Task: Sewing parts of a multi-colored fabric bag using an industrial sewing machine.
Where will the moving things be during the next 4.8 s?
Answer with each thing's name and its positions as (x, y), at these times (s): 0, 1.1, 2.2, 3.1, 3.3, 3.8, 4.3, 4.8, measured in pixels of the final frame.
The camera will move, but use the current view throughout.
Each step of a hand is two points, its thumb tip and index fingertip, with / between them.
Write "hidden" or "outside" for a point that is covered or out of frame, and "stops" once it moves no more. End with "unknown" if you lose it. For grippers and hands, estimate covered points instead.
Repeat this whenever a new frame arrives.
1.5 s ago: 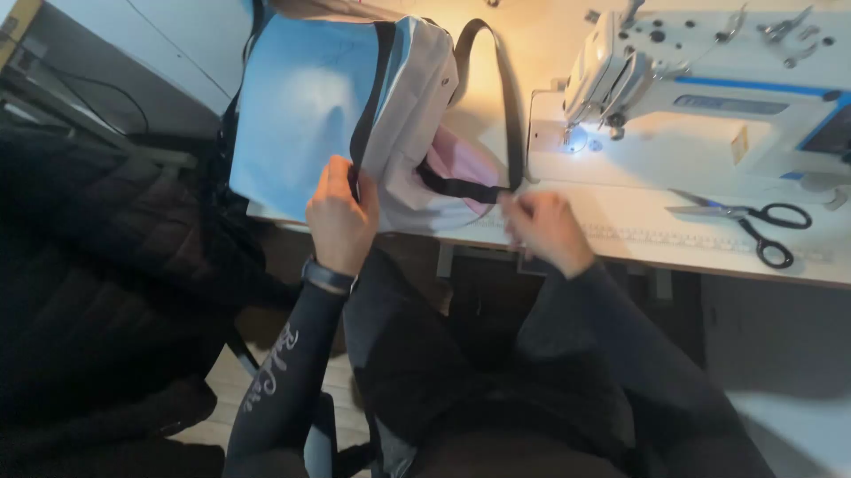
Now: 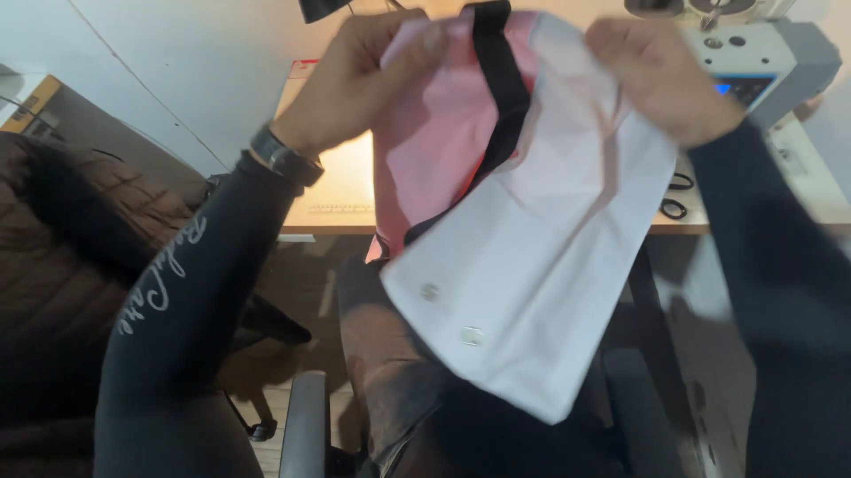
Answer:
pink, white, blue and black fabric bag with straps: (512, 199) (454, 248) (489, 269) (510, 289) (499, 292) (438, 284) (454, 300) (460, 298)
left hand: (438, 54)/(442, 66) (407, 108)/(401, 142) (513, 134)/(498, 162) (490, 182)/(453, 199) (435, 201)/(417, 226) (416, 164)/(385, 171) (473, 186)/(471, 175) (505, 194)/(510, 187)
right hand: (594, 40)/(571, 66) (573, 301)/(566, 305) (544, 144)/(533, 151) (583, 135)/(578, 166) (587, 148)/(584, 179) (541, 185)/(529, 197) (539, 202)/(540, 207) (541, 205)/(539, 210)

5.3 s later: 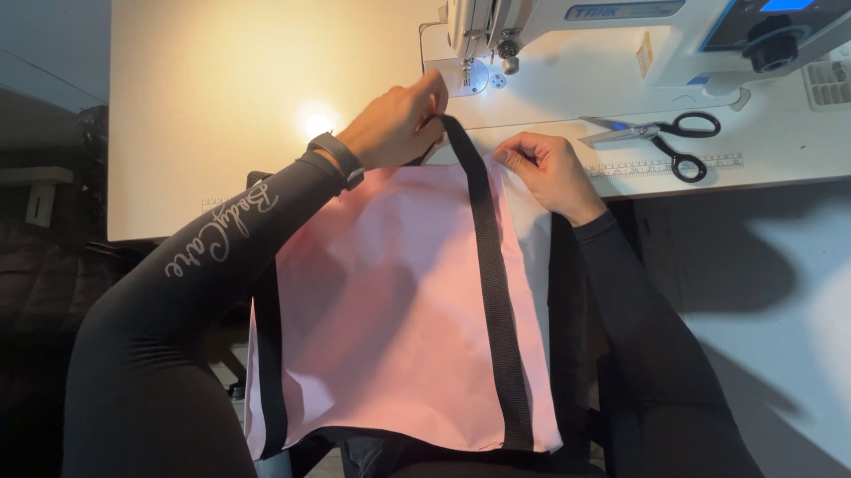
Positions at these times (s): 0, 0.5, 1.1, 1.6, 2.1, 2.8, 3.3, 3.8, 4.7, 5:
pink, white, blue and black fabric bag with straps: (399, 305) (400, 308) (401, 306) (415, 316) (404, 280) (388, 284) (397, 289) (394, 285) (404, 284) (404, 285)
left hand: (438, 127)/(435, 109) (399, 91)/(382, 77) (408, 101)/(400, 47) (323, 60)/(380, 48) (291, 16)/outside (459, 135)/(434, 154) (462, 135)/(442, 143) (459, 128)/(434, 149) (466, 140)/(453, 146) (467, 142)/(452, 149)
right hand: (499, 157)/(496, 159) (501, 158)/(498, 160) (505, 153)/(503, 156) (502, 149)/(492, 156) (500, 130)/(495, 135) (490, 154)/(525, 150) (521, 288)/(520, 312) (523, 174)/(538, 184) (501, 176)/(504, 187) (488, 136)/(491, 118)

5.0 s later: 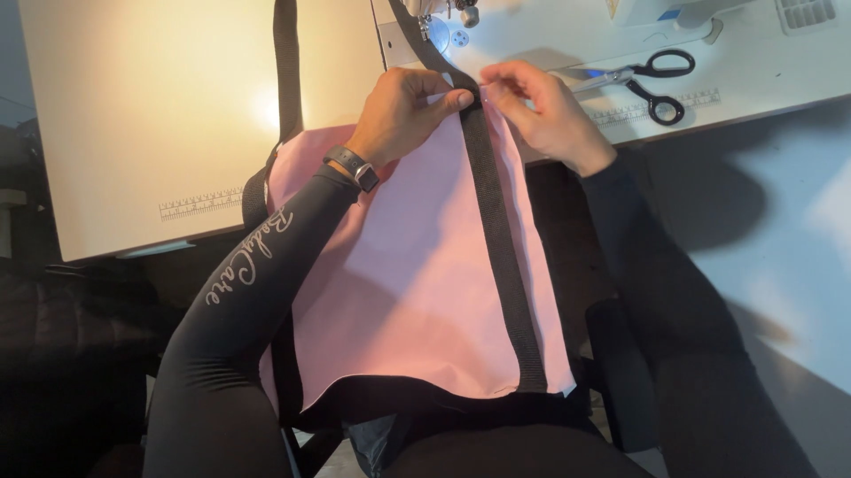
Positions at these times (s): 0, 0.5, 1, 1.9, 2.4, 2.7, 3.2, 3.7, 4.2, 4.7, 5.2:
pink, white, blue and black fabric bag with straps: (419, 263) (418, 256) (414, 256) (404, 257) (404, 259) (402, 259) (404, 255) (404, 253) (403, 253) (397, 256) (396, 255)
left hand: (468, 97)/(450, 107) (461, 107)/(439, 110) (460, 107)/(431, 108) (459, 146)/(467, 95) (453, 142)/(461, 88) (455, 143)/(461, 88) (463, 155)/(465, 85) (463, 170)/(461, 87) (467, 188)/(470, 96) (466, 159)/(469, 98) (469, 159)/(473, 92)
right hand: (492, 86)/(491, 66) (477, 100)/(486, 95) (482, 160)/(480, 129) (500, 190)/(487, 160) (492, 151)/(518, 162) (481, 154)/(504, 165) (494, 141)/(502, 153) (494, 146)/(477, 102) (483, 184)/(478, 104) (497, 205)/(507, 136) (504, 251)/(475, 221)

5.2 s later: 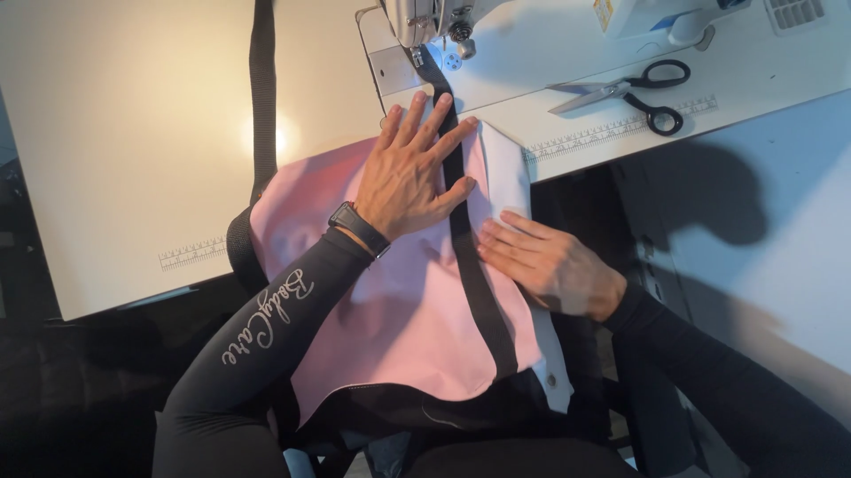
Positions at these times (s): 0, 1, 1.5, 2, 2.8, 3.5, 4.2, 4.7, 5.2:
pink, white, blue and black fabric bag with straps: (406, 281) (420, 307) (428, 330) (419, 296) (408, 263) (403, 254) (400, 239) (401, 242) (404, 232)
left hand: (472, 182)/(471, 118) (482, 184)/(478, 122) (485, 184)/(476, 119) (485, 180)/(480, 117) (446, 177)/(432, 116) (437, 162)/(418, 101) stops
right hand: (512, 270)/(481, 242) (544, 399)/(521, 366) (588, 393)/(508, 370) (746, 296)/(699, 312) (479, 184)/(460, 131) (472, 166)/(452, 117) (481, 163)/(469, 124) (481, 165)/(478, 132) (471, 163)/(443, 114)

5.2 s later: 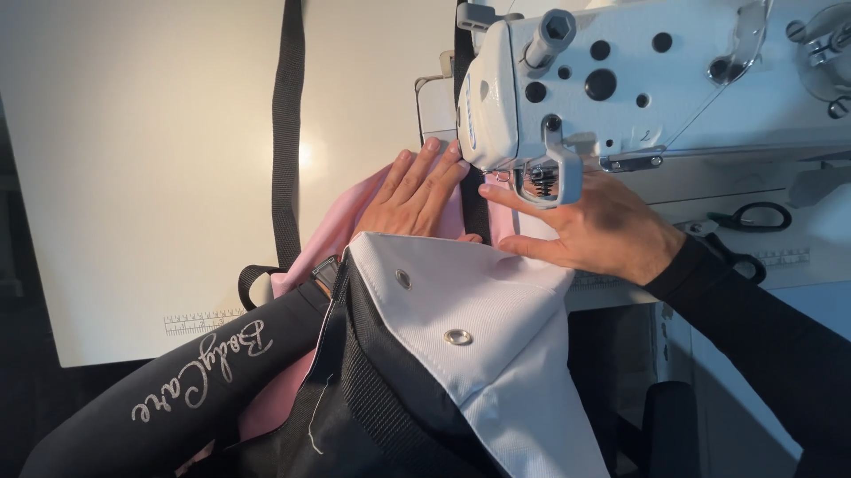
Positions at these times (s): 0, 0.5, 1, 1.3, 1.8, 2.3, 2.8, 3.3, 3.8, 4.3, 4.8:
left hand: (475, 238)/(463, 164) (441, 46)/outside (467, 42)/(478, 52) (452, 202)/(453, 173) (462, 246)/(475, 180) (471, 234)/(474, 185) (469, 240)/(474, 188) (467, 237)/(470, 184) (468, 237)/(473, 181) (471, 237)/(476, 182) (473, 228)/(471, 172)
right hand: (509, 249)/(486, 188) (514, 252)/(489, 195) (516, 249)/(492, 195) (518, 254)/(494, 197) (523, 249)/(510, 191) (686, 245)/(708, 220) (729, 251)/(797, 211) (718, 254)/(793, 205) (741, 239)/(761, 202) (610, 281)/(605, 260) (518, 261)/(505, 209)

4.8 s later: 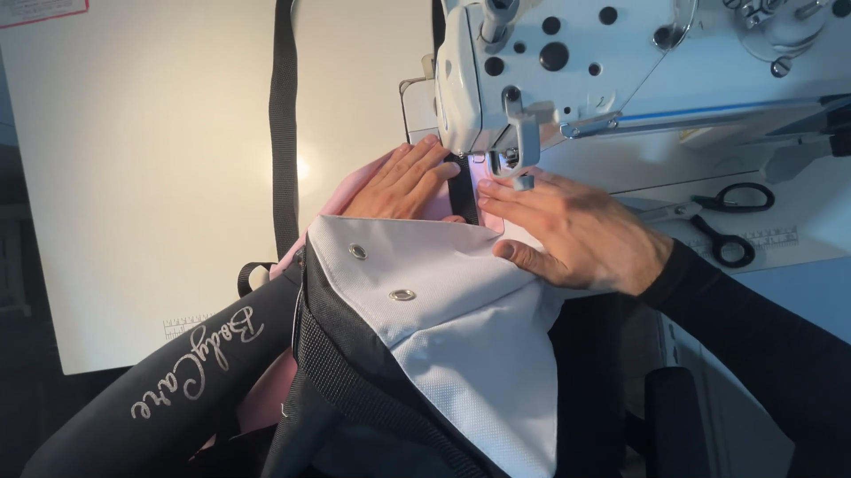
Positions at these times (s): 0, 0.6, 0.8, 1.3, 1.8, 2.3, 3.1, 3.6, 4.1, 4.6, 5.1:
pink, white, blue and black fabric bag with straps: (399, 299) (402, 293) (406, 308) (407, 320) (398, 332) (397, 321) (394, 315) (400, 301) (397, 296) (399, 296) (410, 301)
left hand: (455, 219)/(451, 164) (444, 221)/(449, 156) (438, 223)/(446, 162) (397, 375)/(434, 293) (436, 301)/(466, 230) (442, 327)/(473, 266) (432, 254)/(439, 187) (429, 240)/(436, 165) (427, 232)/(435, 153) (428, 230)/(435, 153) (418, 155)/(420, 129)
right hand: (499, 249)/(487, 200) (500, 256)/(492, 195) (527, 275)/(494, 238) (550, 320)/(498, 256) (534, 332)/(498, 298) (540, 380)/(476, 273) (514, 352)/(471, 262) (524, 336)/(480, 257) (524, 346)/(486, 264) (517, 344)/(485, 260) (528, 356)/(483, 279)

